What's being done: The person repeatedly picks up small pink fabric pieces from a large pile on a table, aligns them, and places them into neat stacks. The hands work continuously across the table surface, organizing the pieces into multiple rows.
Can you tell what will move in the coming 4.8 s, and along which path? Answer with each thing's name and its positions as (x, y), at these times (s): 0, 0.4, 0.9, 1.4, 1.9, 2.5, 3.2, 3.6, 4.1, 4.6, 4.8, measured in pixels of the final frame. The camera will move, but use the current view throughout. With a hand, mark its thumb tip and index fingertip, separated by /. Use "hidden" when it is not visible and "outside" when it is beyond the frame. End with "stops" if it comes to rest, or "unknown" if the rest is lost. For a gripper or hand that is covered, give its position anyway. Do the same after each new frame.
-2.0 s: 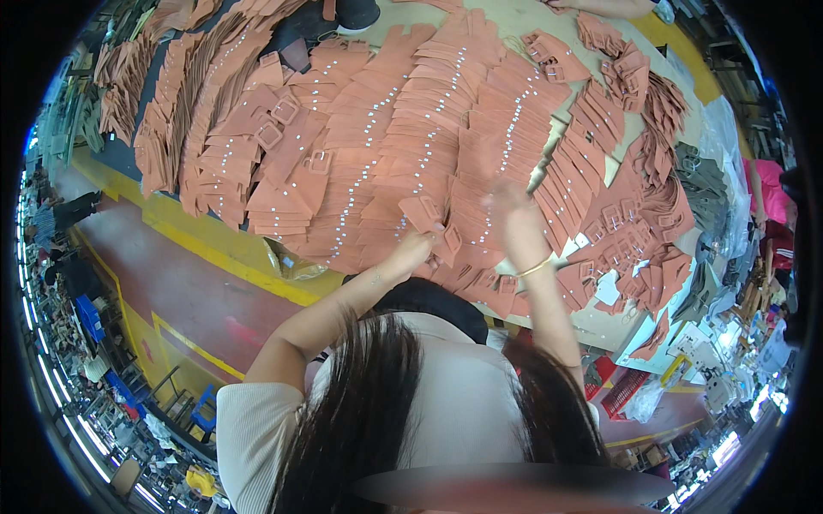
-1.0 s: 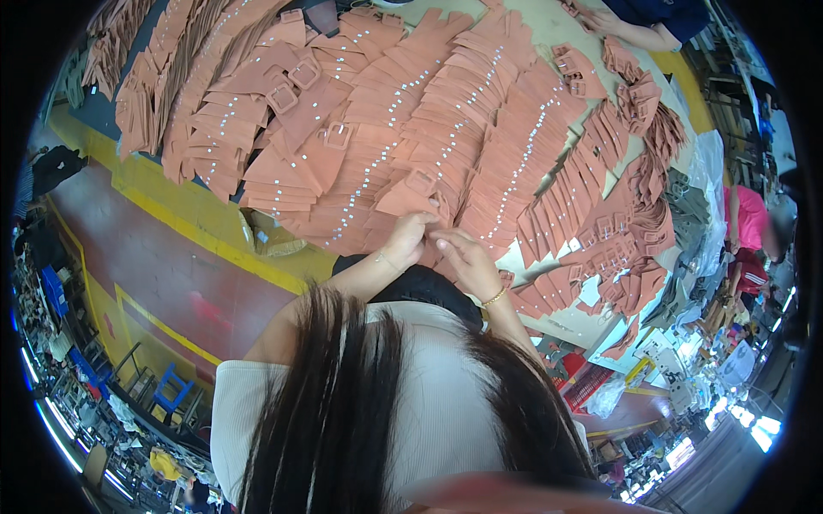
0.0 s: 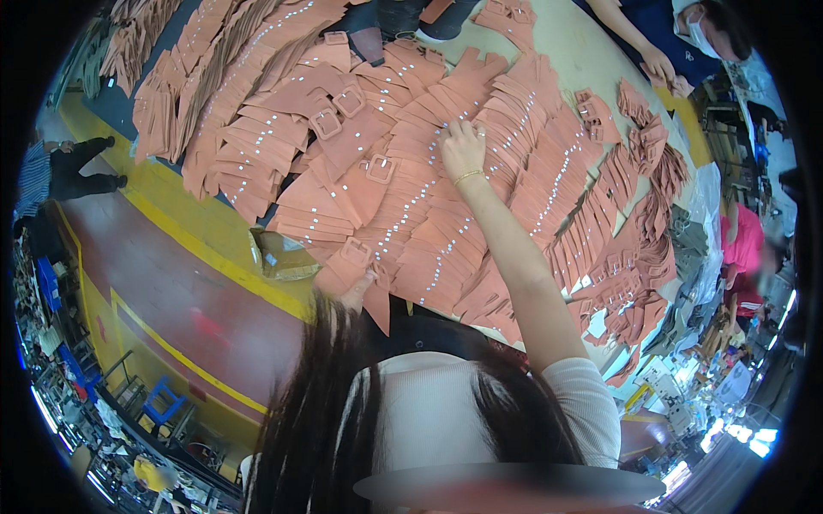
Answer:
pink buckled fabric pieces: (358, 272) (343, 259) (365, 203) (410, 201) (427, 226) (499, 197) (474, 234) (457, 229) (490, 248) (491, 244) (492, 233)
pink forked fabric panel: (450, 122) (450, 116) (451, 99) (398, 188) (398, 208) (475, 152) (459, 196) (523, 225) (525, 226) (531, 232) (532, 228)
left hand: (370, 272)/(372, 268) (361, 263)/(369, 258) (378, 212)/(387, 219) (396, 210)/(414, 222) (395, 232)/(403, 232) (468, 179)/(469, 179) (464, 225)/(466, 217) (467, 236)/(466, 227) (486, 261)/(483, 242) (473, 251)/(478, 248) (472, 233)/(478, 231)
right hand: (447, 138)/(449, 137) (447, 129)/(449, 132) (466, 112)/(470, 111) (405, 246)/(411, 237) (417, 276)/(414, 262) (498, 209)/(489, 207) (491, 220)/(487, 213) (532, 240)/(533, 231) (497, 267)/(503, 244) (499, 271)/(507, 242) (505, 256)/(505, 237)

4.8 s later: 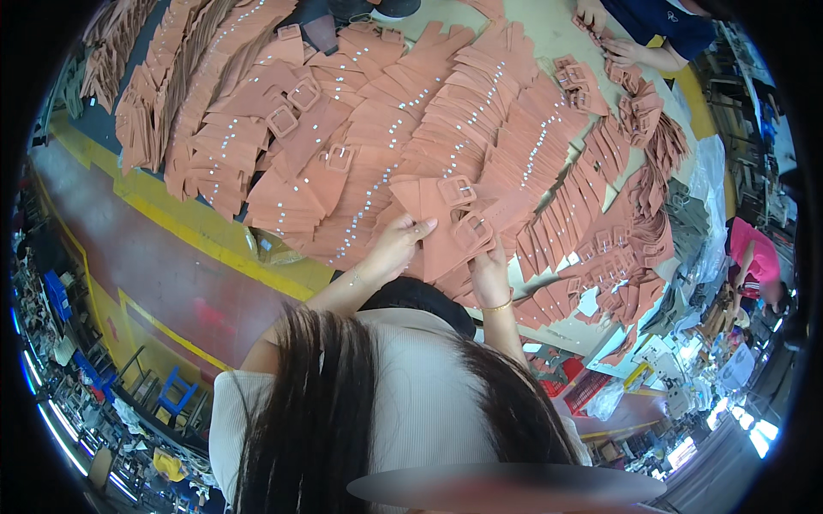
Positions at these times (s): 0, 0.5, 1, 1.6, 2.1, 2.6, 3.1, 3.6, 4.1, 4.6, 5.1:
pink buckled fabric pieces: (450, 218) (501, 2) outside outside stops
pink buckled fabric pieces: hidden hidden hidden hidden (557, 293) (570, 291) (457, 254) (448, 248) (444, 242) (441, 238) (449, 252)
left hand: (433, 218)/(442, 215) (484, 17)/(488, 16) (451, 5)/(451, 15) (385, 119)/(383, 125) (407, 251)/(402, 250) (419, 264)/(415, 258) (442, 248)/(447, 258) (441, 246)/(444, 247) (440, 242)/(440, 240) (436, 241)/(432, 242) (449, 248)/(449, 250)
right hand: (473, 238)/(475, 218) (498, 219)/(496, 216) (497, 218)/(496, 214) (490, 265)/(495, 258) (533, 303)/(541, 299) (549, 298)/(561, 292) (436, 296)/(436, 287) (543, 215)/(547, 210) (560, 187)/(563, 186) (581, 165)/(585, 157) (577, 202)/(580, 195)

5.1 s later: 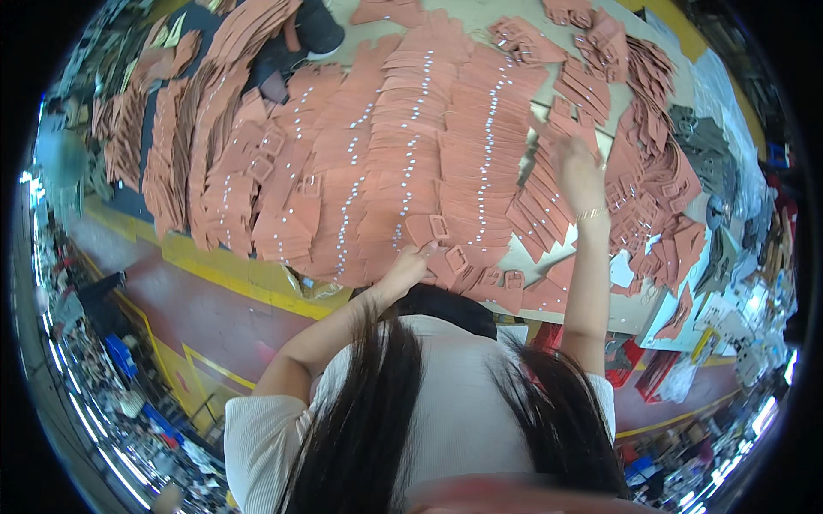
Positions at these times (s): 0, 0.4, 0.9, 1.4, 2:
pink buckled fabric pieces: (437, 247) (419, 244) (404, 236) (377, 238) (364, 221)
left hand: (434, 243)/(440, 246) (416, 257)/(428, 252) (410, 242)/(425, 243) (371, 241)/(385, 238) (361, 227)/(375, 225)
right hand: (553, 158)/(556, 149) (421, 289)/(422, 269) (416, 278)/(415, 261) (377, 144)/(382, 143) (366, 130)/(368, 127)

